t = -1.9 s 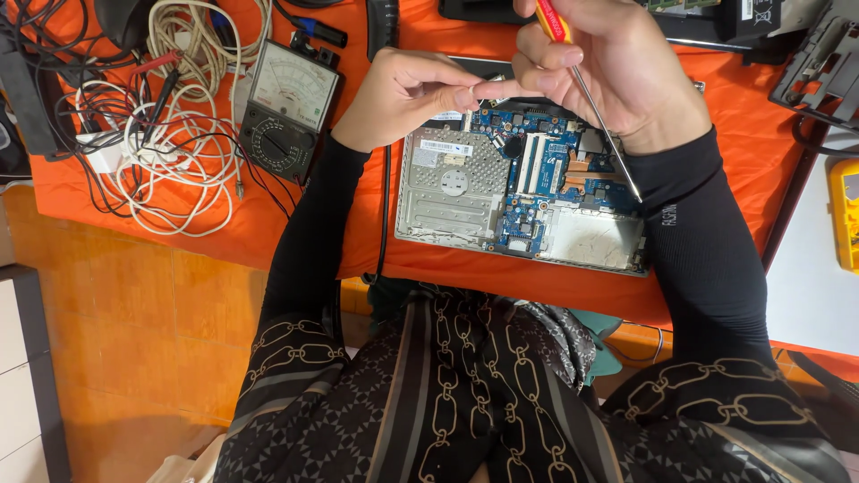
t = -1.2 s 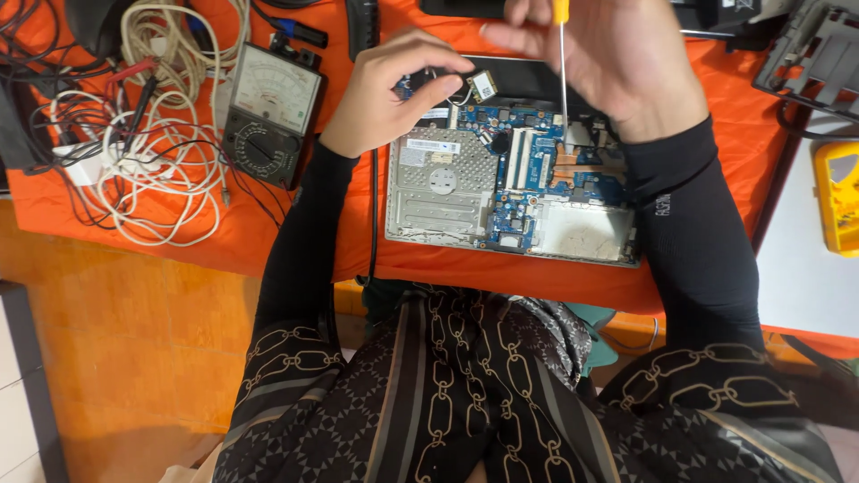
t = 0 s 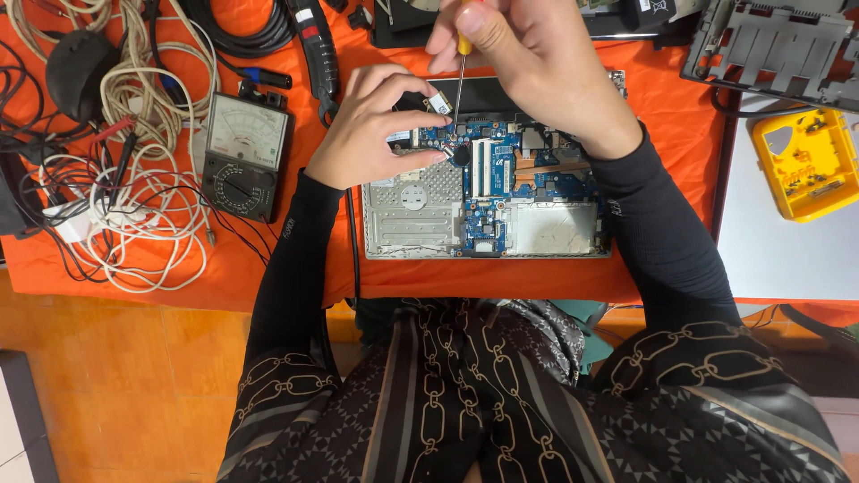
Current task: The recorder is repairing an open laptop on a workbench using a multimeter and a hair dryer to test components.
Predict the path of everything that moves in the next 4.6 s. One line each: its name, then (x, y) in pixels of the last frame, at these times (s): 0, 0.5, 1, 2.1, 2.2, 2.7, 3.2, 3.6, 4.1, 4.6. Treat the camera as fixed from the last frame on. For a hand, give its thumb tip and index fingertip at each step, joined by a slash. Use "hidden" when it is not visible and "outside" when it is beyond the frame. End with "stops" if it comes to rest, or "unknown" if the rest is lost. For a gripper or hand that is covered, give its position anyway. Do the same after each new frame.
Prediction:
red and yellow screwdriver: (463, 54) (457, 42) (454, 86) hidden hidden (416, 146) (431, 120) stops
left hand: (440, 159)/(443, 126) (439, 158)/(442, 126) (438, 157)/(439, 127) (423, 117)/(422, 78) (425, 117)/(424, 81) (419, 125)/(421, 83) (423, 141)/(424, 103) (423, 162)/(427, 129) stops
right hand: (472, 15)/(450, 34) (446, 21)/(442, 23) (437, 104)/(454, 88) (419, 154)/(382, 122) (422, 152)/(384, 124) (416, 172)/(383, 136) (429, 137)/(401, 116) (430, 114)/(405, 105) (427, 117)/(402, 99) (439, 119)/(388, 109)

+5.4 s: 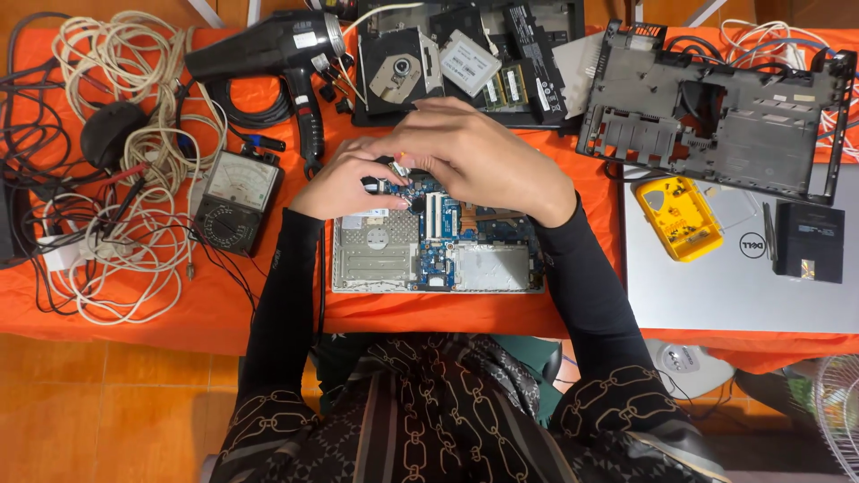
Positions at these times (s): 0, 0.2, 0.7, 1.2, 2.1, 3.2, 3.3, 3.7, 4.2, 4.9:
right hand: (413, 162)/(371, 147) (402, 179)/(367, 157) (420, 163)/(366, 163) (408, 168)/(368, 157) (401, 170)/(366, 134) (402, 172)/(365, 146) (402, 172)/(369, 152) (401, 173)/(368, 148) (404, 173)/(367, 144) (398, 179)/(372, 155)

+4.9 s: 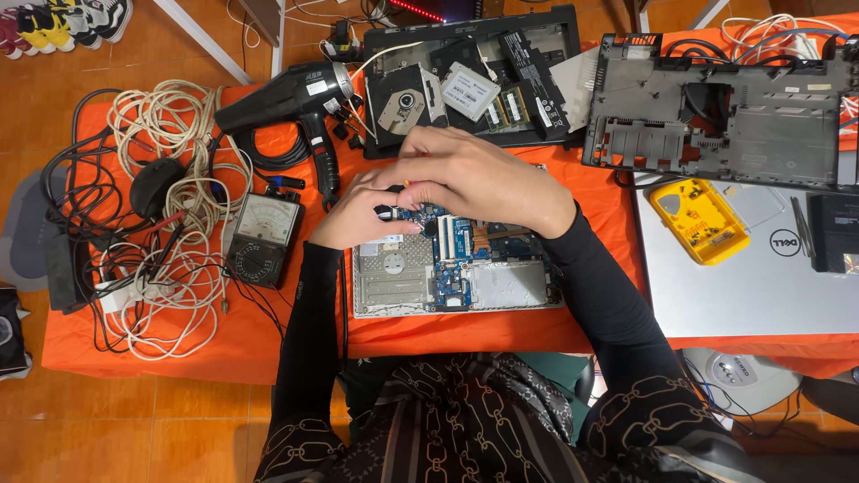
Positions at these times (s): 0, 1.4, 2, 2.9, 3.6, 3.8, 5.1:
red and yellow screwdriver: (407, 188) (408, 187) (410, 183) (412, 180) (405, 175) (405, 170) (420, 151)
right hand: (402, 202)/(377, 182) (402, 206)/(377, 185) (408, 205)/(384, 183) (409, 192)/(384, 172) (401, 196)/(384, 175) (404, 182)/(381, 162) (413, 156)/(396, 136)

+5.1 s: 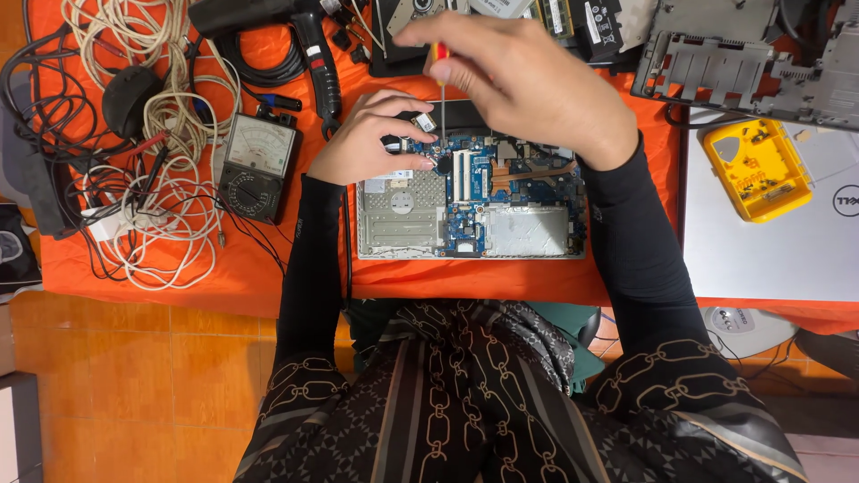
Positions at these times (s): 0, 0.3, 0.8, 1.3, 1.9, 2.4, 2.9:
red and yellow screwdriver: (440, 67) (515, 14) hidden hidden outside outside outside
left hand: (426, 172)/(431, 145) (428, 167)/(434, 140) (440, 159)/(445, 134) (445, 149)/(451, 119) (445, 143)/(453, 111) stops
right hand: (430, 74)/(408, 43) outside/(554, 6) unknown

